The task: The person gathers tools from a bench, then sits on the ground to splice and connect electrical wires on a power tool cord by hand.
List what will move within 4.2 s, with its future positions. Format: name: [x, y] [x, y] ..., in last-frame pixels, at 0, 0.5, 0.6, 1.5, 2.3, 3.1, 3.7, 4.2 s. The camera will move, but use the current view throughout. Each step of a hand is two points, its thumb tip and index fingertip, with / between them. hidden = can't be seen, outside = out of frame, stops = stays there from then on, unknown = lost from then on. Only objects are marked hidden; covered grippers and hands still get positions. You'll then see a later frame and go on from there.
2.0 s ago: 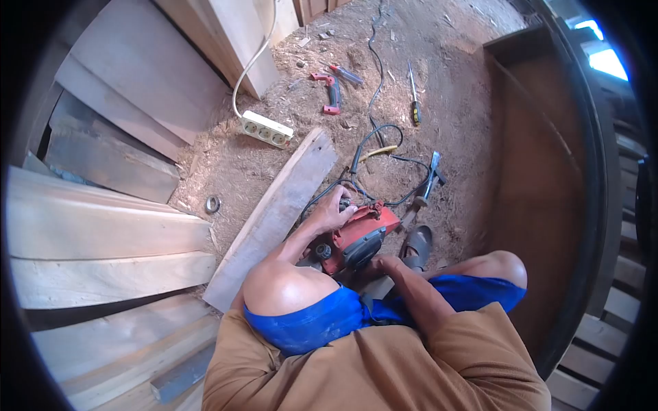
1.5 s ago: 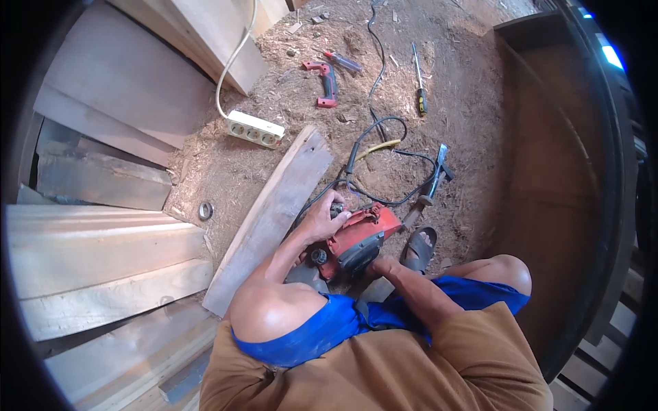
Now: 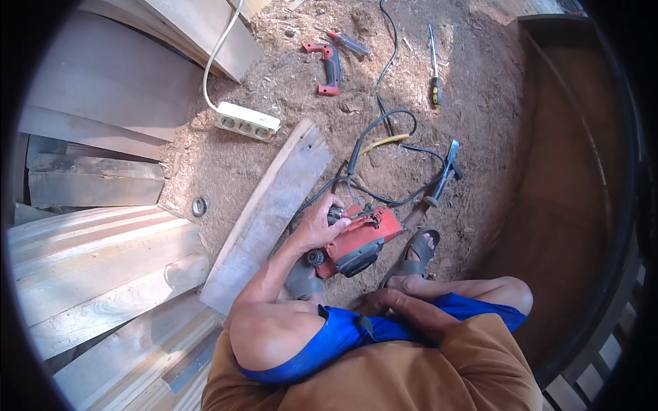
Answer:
red electric planer: [355, 242] [355, 245] [355, 246] [358, 255] [345, 252] [345, 245] stops
left hand: [348, 223]/[340, 209] [347, 222]/[340, 209] [347, 222]/[340, 207] [352, 241]/[349, 225] [325, 235]/[318, 213] [322, 209]/[327, 202] [319, 215]/[323, 213] [322, 222]/[324, 215]
right hand: [363, 313]/[357, 304] [359, 302]/[359, 296] [358, 298]/[361, 293] [383, 222]/[375, 212] [360, 206]/[360, 202] [363, 205]/[365, 201] stops

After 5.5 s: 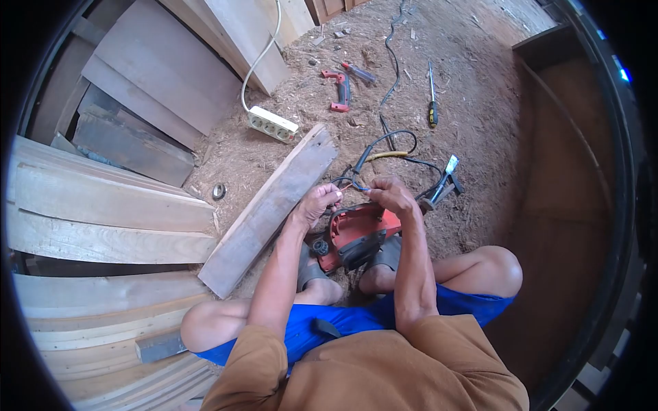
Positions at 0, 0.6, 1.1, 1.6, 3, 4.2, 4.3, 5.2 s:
black power cord: [362, 160] [366, 160] [364, 163] [369, 160] [383, 159] [380, 163] [380, 163] [387, 163]
left hand: [341, 194]/[341, 197] [346, 199]/[345, 197] [354, 201]/[352, 185] [351, 194]/[356, 194] [348, 191]/[350, 193] stops
right hand: [366, 193]/[370, 197] [368, 194]/[372, 199] [368, 195]/[369, 199] [364, 201]/[365, 204] [370, 163]/[369, 166] [369, 163]/[367, 171] [371, 163]/[368, 172] [379, 162]/[373, 170]

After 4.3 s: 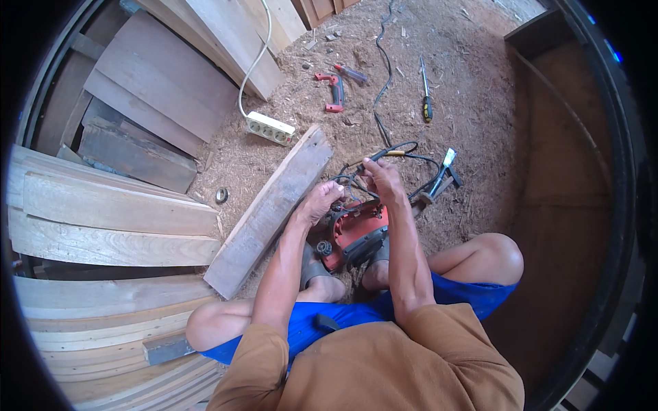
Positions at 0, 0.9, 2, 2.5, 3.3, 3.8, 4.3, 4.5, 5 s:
black power cord: [374, 158] [381, 158] [367, 154] [353, 152] [365, 164] [368, 161] [365, 159] stops
left hand: [343, 188]/[345, 194] [343, 186]/[344, 192] [341, 179]/[342, 183] [330, 178]/[331, 177] [342, 196]/[341, 194] [348, 194]/[348, 192] [347, 191]/[348, 191] stops
right hand: [365, 159]/[363, 168] [373, 158]/[368, 166] [370, 201]/[370, 200] [358, 193]/[366, 193] [387, 197]/[391, 192] [371, 191]/[372, 198] [376, 190]/[375, 196] stops

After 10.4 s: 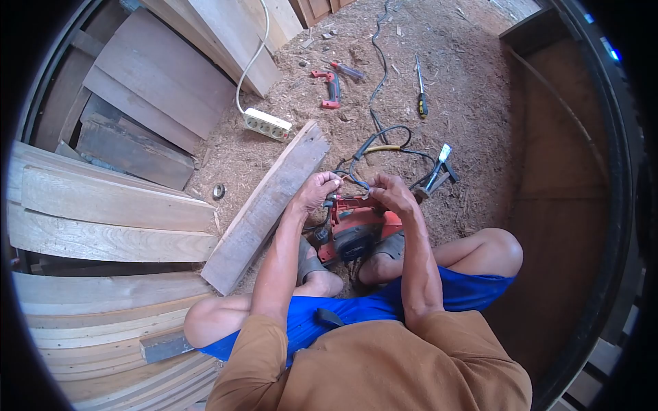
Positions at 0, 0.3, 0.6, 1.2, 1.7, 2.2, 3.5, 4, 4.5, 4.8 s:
left hand: [340, 181]/[343, 183] [340, 181]/[343, 183] [340, 182]/[343, 184] [337, 192]/[343, 185] [338, 196]/[343, 187] [345, 195]/[346, 186] [342, 198]/[345, 189] [339, 197]/[346, 188] [333, 200]/[343, 192] [331, 199]/[343, 191]

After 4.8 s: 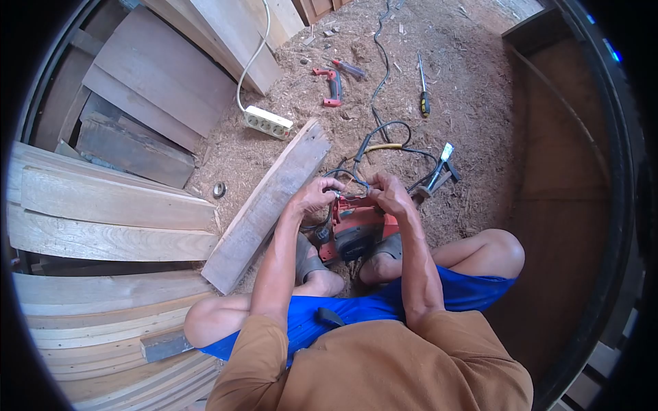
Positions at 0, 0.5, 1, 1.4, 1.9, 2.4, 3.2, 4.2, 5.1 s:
left hand: [333, 199]/[344, 190] [335, 198]/[346, 188] [332, 198]/[345, 188] [333, 197]/[344, 189] [331, 196]/[340, 189] [335, 186]/[341, 180] [336, 193]/[342, 185] [341, 188]/[345, 184] [341, 189]/[348, 184]

